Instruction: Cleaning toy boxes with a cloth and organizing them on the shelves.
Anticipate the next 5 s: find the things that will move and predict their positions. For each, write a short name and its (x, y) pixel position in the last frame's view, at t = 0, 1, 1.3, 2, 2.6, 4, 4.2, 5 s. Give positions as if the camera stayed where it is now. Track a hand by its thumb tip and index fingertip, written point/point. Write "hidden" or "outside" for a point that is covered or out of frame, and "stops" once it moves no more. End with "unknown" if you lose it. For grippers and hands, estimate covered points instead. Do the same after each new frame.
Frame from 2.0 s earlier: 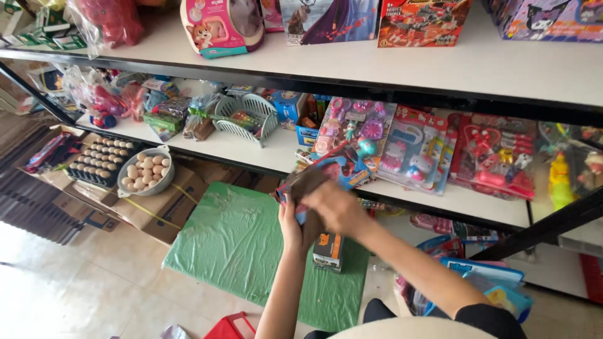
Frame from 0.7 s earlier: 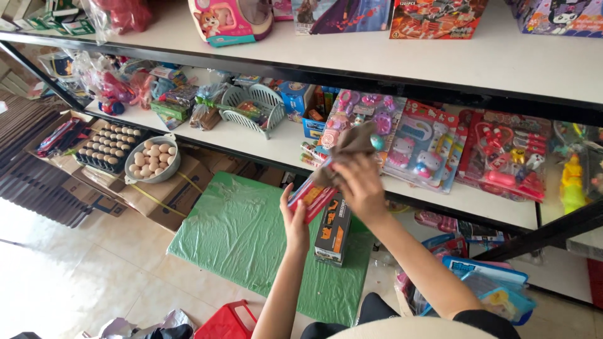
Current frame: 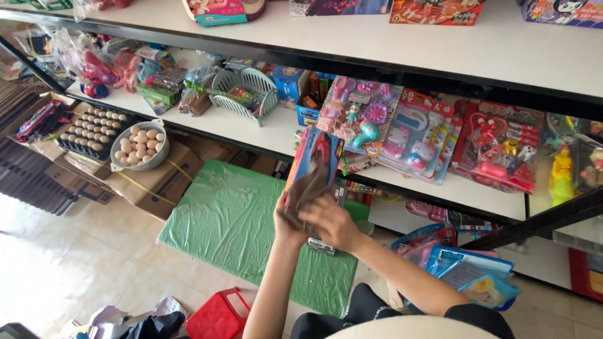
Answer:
red and blue Spider-Man racing car box: (315, 169) (296, 202) (312, 197) (508, 215) outside outside outside outside
brown cleaning cloth: (307, 193) (325, 210) (332, 221) (350, 249) stops
left hand: (286, 191)/(306, 180) (274, 221)/(290, 215) (281, 212)/(301, 209) (453, 211)/(462, 190) (552, 251)/(575, 225) outside outside outside
right hand: (317, 218)/(307, 208) (323, 229)/(314, 211) (367, 177)/(354, 166) (553, 272)/(566, 250) outside outside outside outside

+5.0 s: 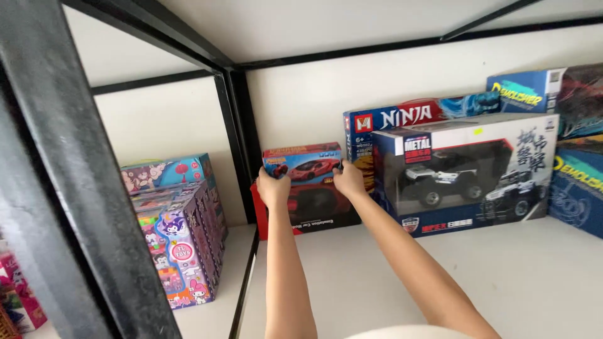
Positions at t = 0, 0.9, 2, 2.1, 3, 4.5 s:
left hand: (283, 175)/(264, 166) (308, 180)/(286, 170) outside unknown
right hand: (333, 168)/(339, 163) (322, 180)/(331, 159) outside outside unknown

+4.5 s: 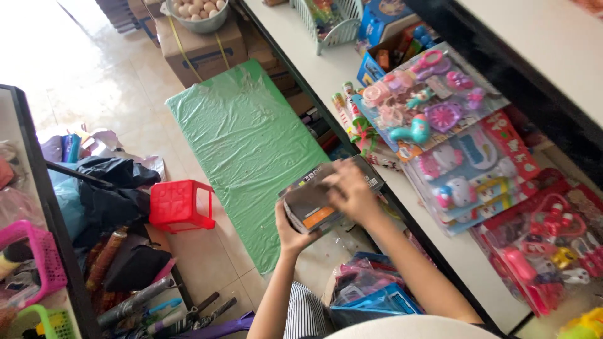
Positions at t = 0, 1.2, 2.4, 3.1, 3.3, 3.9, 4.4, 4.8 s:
brown cleaning cloth: (313, 193) (386, 168) (306, 227) (388, 151) (330, 215) (380, 196) (413, 201) (326, 219)
grey and white toy excavator box: (330, 193) (360, 213) (341, 188) (345, 195) (346, 180) (327, 234) (342, 221) (366, 229)
left hand: (320, 228)/(292, 194) (344, 254)/(328, 216) (300, 241)/(323, 223) (312, 253)/(346, 237) (304, 246)/(338, 233) (286, 253)/(303, 234) (332, 304)/(294, 248) (362, 305)/(333, 266)
right hand: (329, 193)/(326, 180) (427, 229)/(428, 210) (352, 307)/(339, 304) (437, 229)/(431, 210) (372, 294)/(359, 290) (457, 279)/(442, 257) (483, 261)/(483, 246) (376, 300)/(367, 292)

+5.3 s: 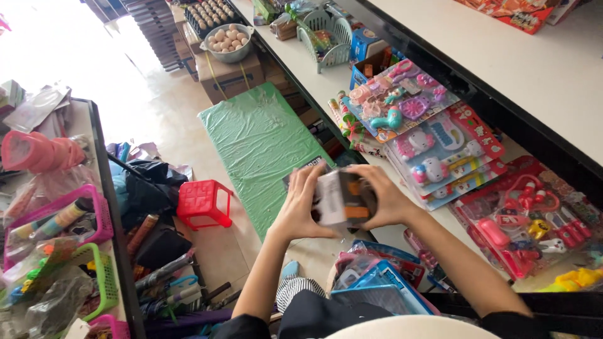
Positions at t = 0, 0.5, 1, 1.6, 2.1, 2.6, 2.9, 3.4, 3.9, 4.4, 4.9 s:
brown cleaning cloth: (363, 193) (378, 190) (343, 173) (355, 162) (347, 179) (351, 192) (405, 179) (410, 166) (333, 182) (319, 188) (364, 191)
grey and white toy excavator box: (343, 198) (346, 200) (327, 195) (333, 194) (327, 192) (327, 194) (338, 183) (340, 180) (361, 172) (357, 188) (348, 205)
left hand: (337, 235)/(323, 165) (343, 232)/(314, 178) (343, 218)/(302, 179) (351, 217)/(316, 176) (337, 214)/(307, 170) (334, 224)/(315, 158) (298, 224)/(266, 160) (306, 216)/(281, 176) (332, 208)/(301, 170) (333, 221)/(307, 179) (326, 237)/(305, 182)
right hand: (358, 227)/(351, 170) (384, 182)/(378, 172) (351, 170)/(353, 152) (347, 177)/(343, 162) (342, 193)/(335, 171) (343, 228)/(341, 161) (379, 212)/(389, 149) (410, 161)/(410, 153) (326, 213)/(317, 187) (321, 214)/(305, 192) (351, 231)/(340, 178)

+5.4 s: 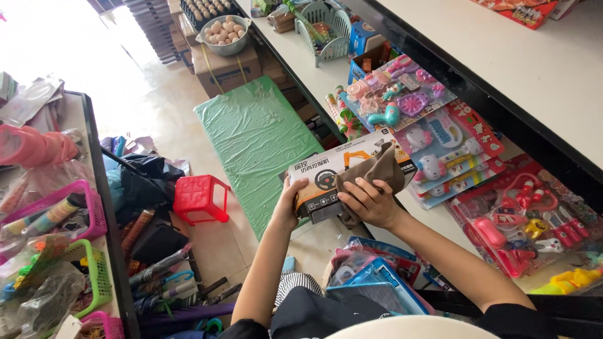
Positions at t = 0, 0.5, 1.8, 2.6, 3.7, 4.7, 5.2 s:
brown cleaning cloth: (370, 181) (324, 176) (314, 175) hidden (318, 197) stops
grey and white toy excavator box: (347, 174) (351, 157) (253, 159) (267, 157) (562, 249) hidden outside
left hand: (304, 181)/(299, 170) (312, 194)/(294, 169) (253, 195)/(230, 181) (246, 184)/(226, 162) (442, 222)/(448, 186) outside outside
right hand: (347, 200)/(341, 192) (307, 201)/(299, 171) (302, 163)/(307, 153) (309, 154)/(306, 138) outside unknown

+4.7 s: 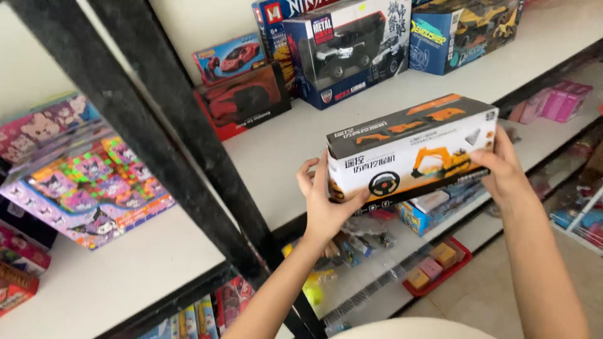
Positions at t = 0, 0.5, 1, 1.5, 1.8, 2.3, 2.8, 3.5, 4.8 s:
grey and white toy excavator box: (411, 153) (368, 115) (313, 118) (292, 112) (290, 110) (288, 98) (288, 98) hidden hidden
left hand: (365, 194)/(325, 153) (339, 136)/(303, 128) (291, 135)/(263, 133) (274, 132)/(247, 132) (275, 130)/(247, 128) (303, 116)/(278, 112) (358, 184)/(325, 155) outside outside
right hand: (473, 156)/(473, 120) (391, 110)/(391, 101) (328, 124)/(328, 114) (307, 116)/(314, 97) (307, 117)/(312, 98) (325, 116)/(327, 89) (380, 166)/(365, 125) outside outside

